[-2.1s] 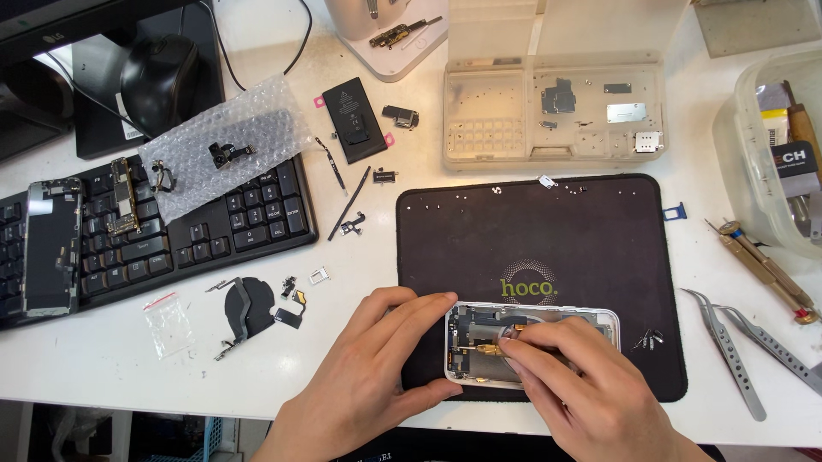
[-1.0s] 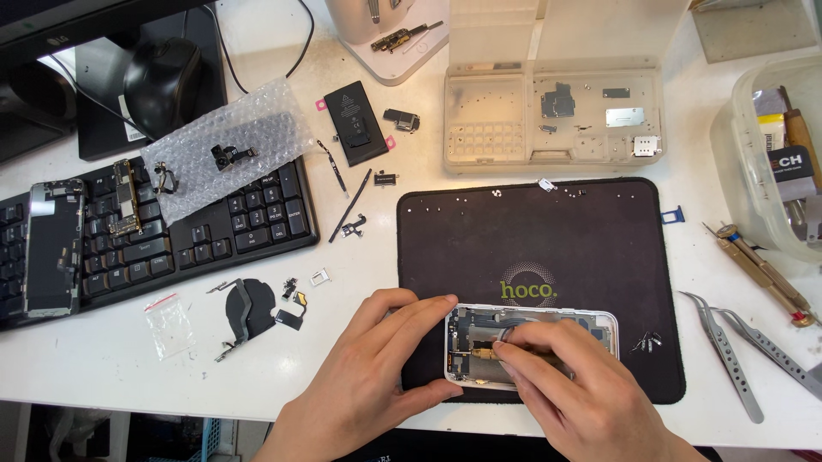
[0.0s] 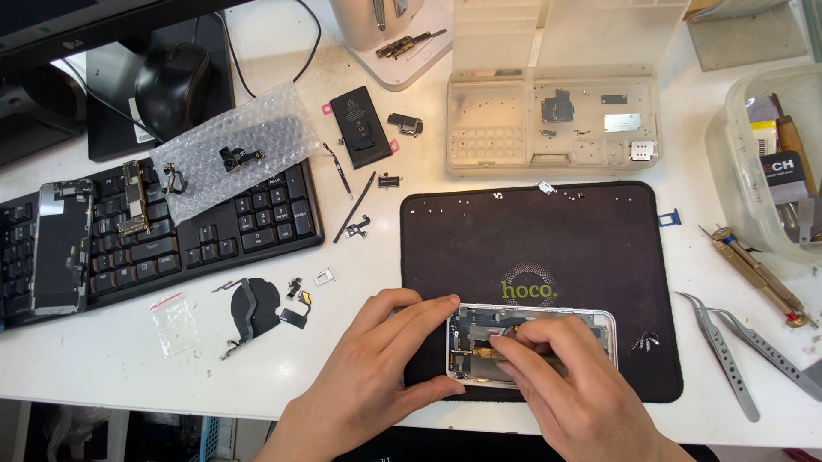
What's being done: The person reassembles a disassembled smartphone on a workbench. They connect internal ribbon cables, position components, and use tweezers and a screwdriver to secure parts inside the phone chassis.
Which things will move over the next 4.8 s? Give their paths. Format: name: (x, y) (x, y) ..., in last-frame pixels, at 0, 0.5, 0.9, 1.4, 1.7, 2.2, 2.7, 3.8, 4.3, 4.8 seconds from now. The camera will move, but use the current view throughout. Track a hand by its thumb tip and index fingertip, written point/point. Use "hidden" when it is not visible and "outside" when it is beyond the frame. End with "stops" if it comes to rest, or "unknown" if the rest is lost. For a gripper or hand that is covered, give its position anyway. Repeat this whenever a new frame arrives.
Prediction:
brass precision screwdriver: (511, 353) (510, 354) (509, 354) (509, 355) (510, 356) (509, 356) (509, 355) (509, 356) (531, 358) (702, 369)
left hand: (457, 396)/(454, 300) (456, 398)/(452, 302) (457, 397)/(451, 304) (456, 398)/(452, 303) (457, 398)/(454, 303) (457, 399)/(451, 303) (457, 398)/(449, 303) (456, 400)/(450, 306) (455, 404)/(449, 306) (454, 402)/(450, 320)
right hand: (504, 379)/(498, 342) (509, 376)/(497, 345) (498, 371)/(496, 336) (496, 376)/(492, 337) (499, 375)/(493, 341) (499, 367)/(499, 339) (501, 373)/(497, 342) (495, 368)/(502, 349) (533, 367)/(538, 346) (673, 361)/(698, 338)

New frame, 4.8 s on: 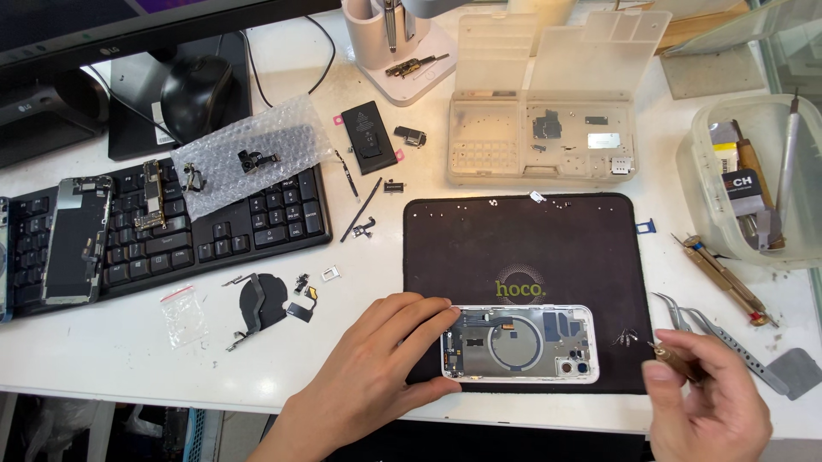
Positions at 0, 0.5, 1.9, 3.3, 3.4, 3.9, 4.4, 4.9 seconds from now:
open white smartphone chassis: (519, 344) (513, 333) (534, 315) (531, 316) (531, 317) (538, 315) (532, 313) (531, 313)
brass precision screwdriver: (676, 362) (659, 355) (661, 345) (678, 338) (684, 343) (594, 444) (560, 439) (553, 437)
left hand: (454, 392)/(452, 314) (470, 403)/(447, 308) (528, 396)/(502, 316) (524, 397)/(502, 319) (519, 401)/(501, 321) (507, 402)/(507, 369) stops
right hand: (650, 356)/(672, 335) (632, 351)/(646, 329) (639, 328)/(649, 313) (658, 307)/(671, 287) (659, 309)/(675, 289) (552, 406)/(557, 371) (542, 402)/(535, 375) (539, 404)/(533, 374)

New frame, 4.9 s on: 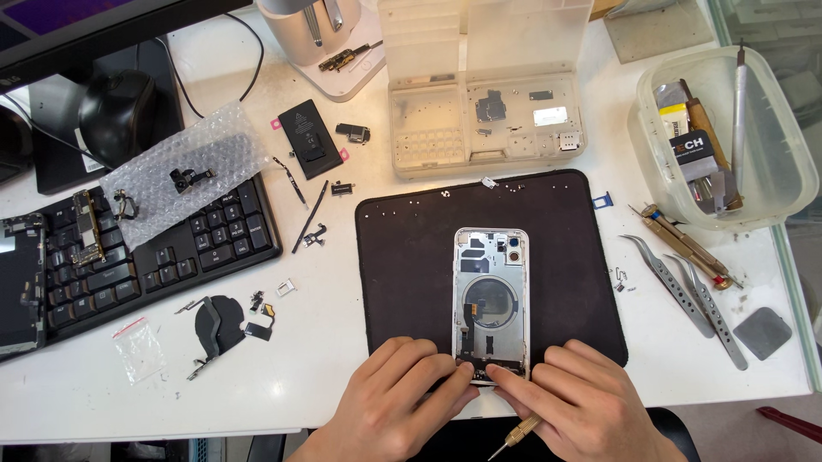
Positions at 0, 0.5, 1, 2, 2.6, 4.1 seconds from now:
brass precision screwdriver: (523, 430) (525, 428) (524, 428) (526, 431) (567, 429) (530, 434)
left hand: (471, 397)/(463, 371) (446, 403)/(457, 377) (442, 408)/(456, 374) (454, 397)/(453, 361) (445, 400)/(461, 370) (476, 401)/(483, 374)
right hand: (507, 397)/(498, 367) (504, 396)/(497, 365) (504, 395)/(497, 366) (501, 400)/(496, 371) (532, 392)/(530, 360) (526, 394)/(520, 372)

